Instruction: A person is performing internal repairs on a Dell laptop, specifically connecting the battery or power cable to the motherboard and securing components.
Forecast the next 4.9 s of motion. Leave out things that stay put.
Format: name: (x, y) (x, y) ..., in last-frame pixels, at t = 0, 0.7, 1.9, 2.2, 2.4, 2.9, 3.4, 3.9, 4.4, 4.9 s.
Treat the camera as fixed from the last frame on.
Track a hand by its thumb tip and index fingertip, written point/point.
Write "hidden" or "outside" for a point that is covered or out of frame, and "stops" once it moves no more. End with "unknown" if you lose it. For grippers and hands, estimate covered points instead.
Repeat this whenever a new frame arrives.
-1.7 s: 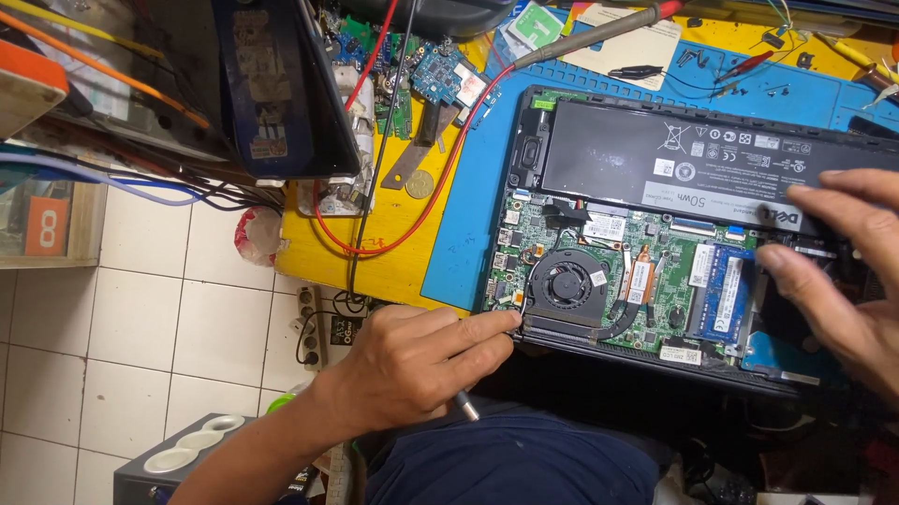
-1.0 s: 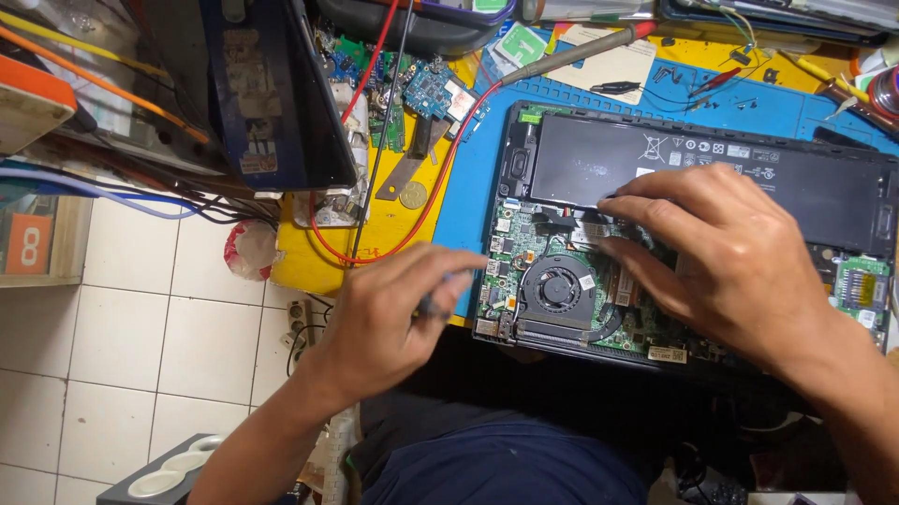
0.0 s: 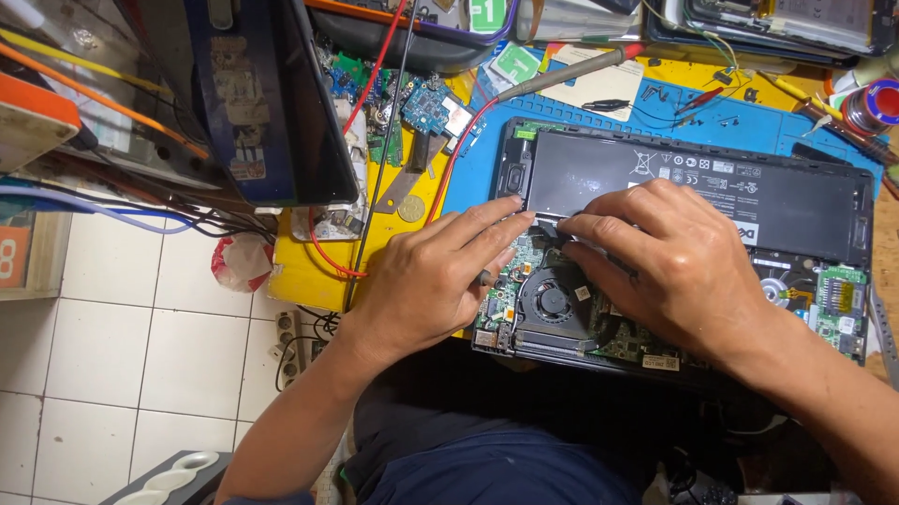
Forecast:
black power cable with barrel plug: (483, 278) (485, 285) (484, 285) (483, 287) (484, 289) (487, 292) (488, 293) (482, 289) (479, 253) (524, 116)
black battery cable connector: (556, 236) (540, 246) (539, 242) (540, 242) (540, 242) (543, 232) (536, 226) (533, 226) (549, 236) (549, 236)
left hand: (481, 263)/(530, 218) (471, 268)/(533, 235) (487, 266)/(527, 235) (481, 267)/(526, 233) (479, 271)/(526, 232) (485, 270)/(527, 236) (479, 273)/(520, 241) (472, 268)/(516, 241) (494, 248)/(517, 218) (555, 117)/(578, 78)
right hand: (566, 245)/(569, 226) (551, 246)/(557, 238) (547, 244)/(562, 237) (546, 241)/(568, 240) (544, 240)/(568, 240) (556, 232)/(566, 217) (551, 212)/(575, 227) (554, 214)/(577, 245) (676, 245)/(679, 221) outside

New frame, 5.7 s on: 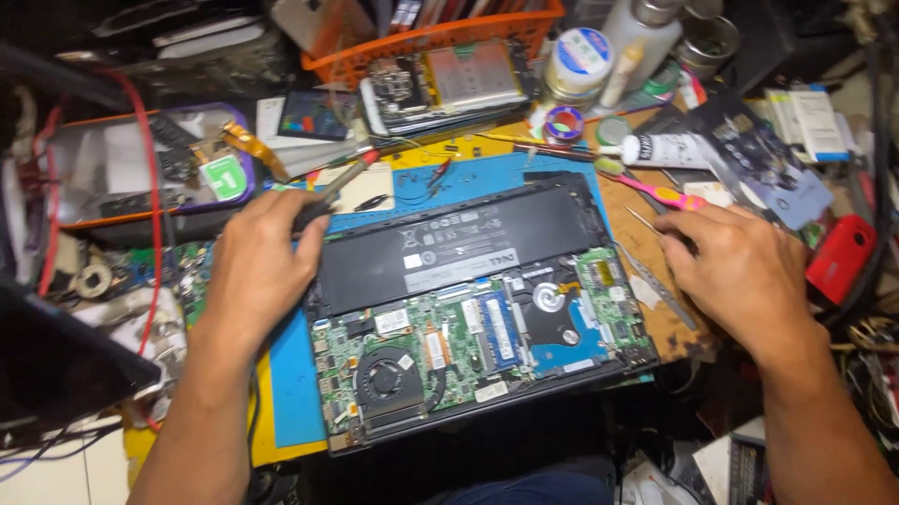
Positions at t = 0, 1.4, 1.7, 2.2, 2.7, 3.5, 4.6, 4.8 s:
black power cable with barrel plug: (312, 212) (317, 227) (325, 227) hidden hidden hidden hidden hidden
thin metal screwdriver: (650, 226) (464, 175) (466, 179) (398, 224) (386, 235) (392, 220) (401, 229) (408, 233)
left hand: (321, 221)/(317, 204) (338, 224)/(330, 206) (360, 237)/(348, 210) (392, 257)/(384, 232) (384, 248)/(380, 246) (385, 250)/(385, 246) (380, 257)/(380, 252) (376, 282)/(373, 242)
right hand: (665, 240)/(660, 221) (488, 167)/(482, 155) (495, 173)/(489, 162) (442, 213)/(434, 200) (422, 236)/(428, 192) (408, 238)/(411, 218) (406, 229)/(421, 214) (415, 233)/(428, 215)

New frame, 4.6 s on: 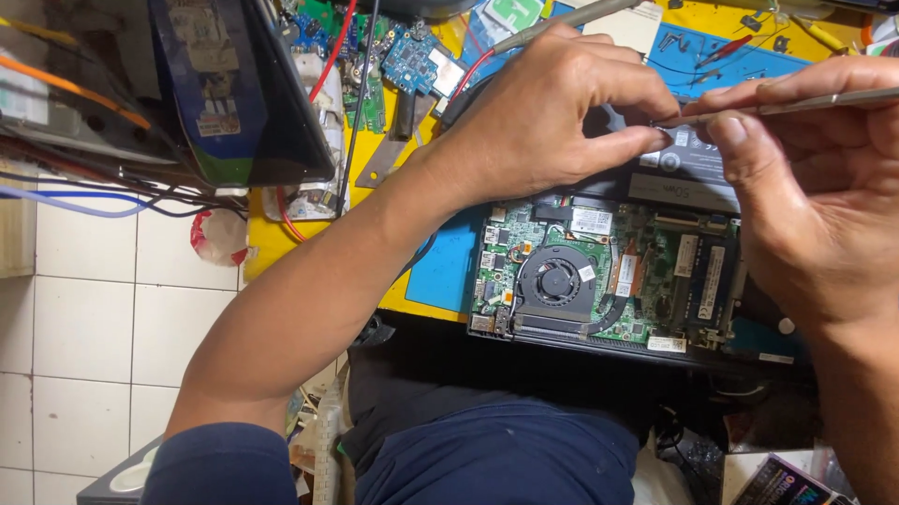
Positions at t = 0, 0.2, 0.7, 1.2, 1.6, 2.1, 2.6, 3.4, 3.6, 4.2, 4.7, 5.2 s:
thin metal screwdriver: (784, 107) (784, 116) (578, 334) (564, 333) (563, 332) (555, 338) (557, 338) (554, 348) (551, 340) (554, 343) (565, 346) (627, 334)
left hand: (666, 136)/(669, 130) (693, 170)/(698, 110) (650, 53)/(666, 57) (641, 67)/(620, 95) (633, 87)/(649, 95) (633, 93)/(639, 105) (636, 221)/(619, 148) (547, 365)/(586, 340) (557, 379)/(571, 340) (567, 372)/(557, 345) (554, 369)/(560, 344) (552, 373)/(573, 272)
right hand: (718, 112)/(775, 97) (733, 121)/(774, 103) (538, 340)/(552, 309) (531, 338)/(544, 314) (531, 335)/(543, 312) (515, 340)/(524, 326) (496, 326)/(538, 332) (542, 351)/(533, 325) (518, 345)/(545, 339) (530, 361)/(557, 339) (526, 356)/(551, 337) (576, 327)/(565, 305)

